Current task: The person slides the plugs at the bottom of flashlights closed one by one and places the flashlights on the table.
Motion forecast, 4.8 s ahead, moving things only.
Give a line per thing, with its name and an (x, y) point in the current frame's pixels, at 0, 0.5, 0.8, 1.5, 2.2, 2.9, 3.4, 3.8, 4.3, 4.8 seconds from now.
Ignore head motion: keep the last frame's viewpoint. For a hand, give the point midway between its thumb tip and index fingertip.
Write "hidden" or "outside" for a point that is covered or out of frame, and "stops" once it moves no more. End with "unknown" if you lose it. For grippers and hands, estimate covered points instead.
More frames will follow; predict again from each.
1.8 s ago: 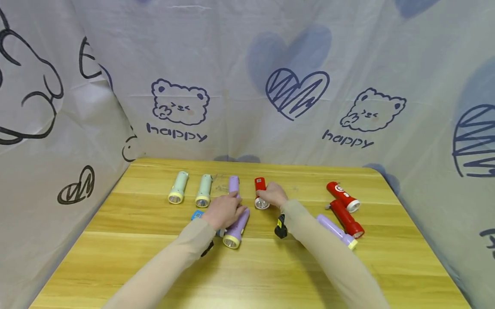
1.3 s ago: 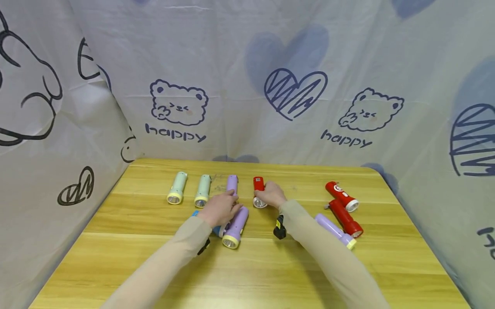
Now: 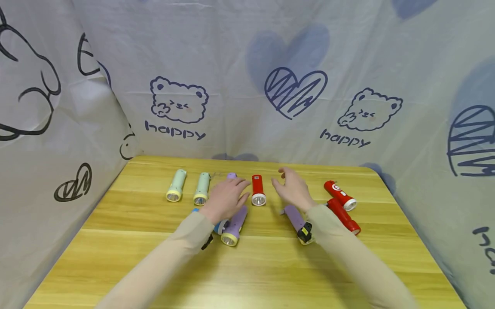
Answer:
left hand: (249, 186) (267, 194) (273, 204) (274, 214) (273, 217) (271, 218) (270, 219) stops
right hand: (272, 174) (284, 185) (290, 195) (292, 209) (288, 214) (287, 216) (287, 220) stops

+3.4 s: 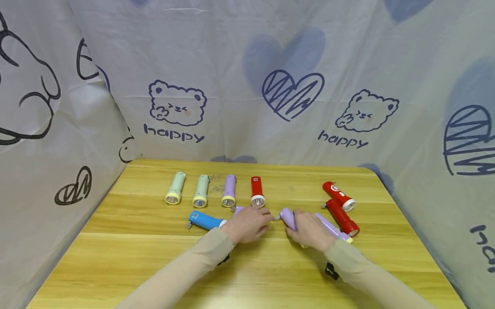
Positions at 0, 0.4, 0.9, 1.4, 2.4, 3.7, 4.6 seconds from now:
purple flashlight with yellow head: (293, 226) (293, 227) (293, 227) (293, 228) (287, 224) (276, 212) (270, 207)
left hand: (269, 220) (268, 220) (267, 221) (265, 221) (259, 212) (251, 189) (253, 187)
right hand: (286, 221) (287, 223) (287, 224) (286, 225) (278, 221) (266, 208) (261, 206)

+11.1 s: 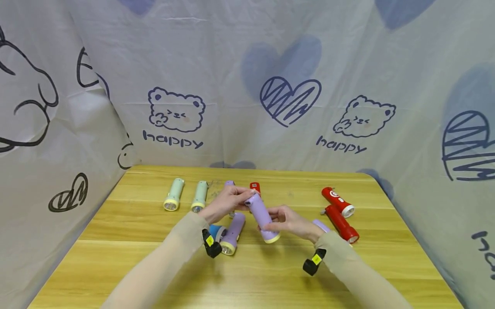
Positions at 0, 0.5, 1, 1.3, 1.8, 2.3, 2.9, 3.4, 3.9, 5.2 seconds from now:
purple flashlight with yellow head: (262, 216) (264, 217) (267, 213) (270, 211) (273, 208) (277, 201) (280, 187) (279, 182) (279, 186) (279, 197)
left hand: (255, 192) (253, 185) (248, 182) (249, 184) (251, 187) (253, 191) (255, 198) (257, 202) (256, 205) (261, 207)
right hand: (257, 218) (259, 216) (262, 212) (264, 210) (268, 207) (271, 201) (274, 189) (273, 184) (273, 188) (275, 199)

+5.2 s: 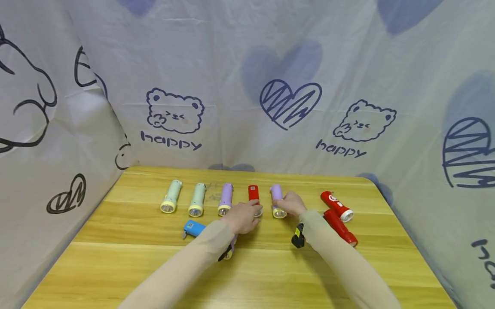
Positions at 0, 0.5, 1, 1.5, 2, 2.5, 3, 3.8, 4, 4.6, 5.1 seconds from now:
left hand: (259, 210) (259, 211) (257, 210) (257, 209) (258, 206) (260, 202) (270, 204) (280, 213) (284, 215) (292, 225) (297, 233)
right hand: (274, 202) (275, 202) (274, 203) (274, 201) (279, 194) (281, 190) (292, 191) (302, 200) (306, 204) (315, 216) (318, 224)

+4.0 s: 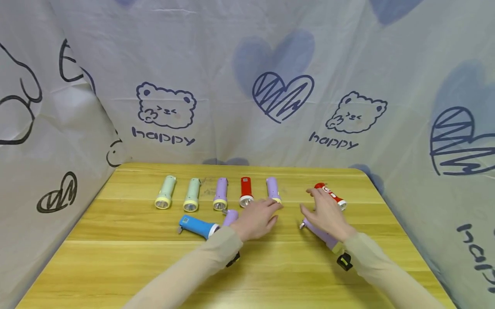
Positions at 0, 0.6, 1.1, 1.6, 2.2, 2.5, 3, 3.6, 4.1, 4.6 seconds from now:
purple flashlight with yellow head: (322, 234) (322, 234) (322, 233) (321, 233) (319, 233) (313, 235) (300, 237) (277, 235) (260, 220) (256, 213)
left hand: (278, 208) (286, 217) (291, 225) (292, 229) (290, 229) (288, 227) (278, 219) (259, 206) (246, 194) (243, 188)
right hand: (300, 196) (308, 208) (312, 216) (311, 219) (307, 227) (304, 229) (291, 232) (268, 227) (255, 216) (249, 210)

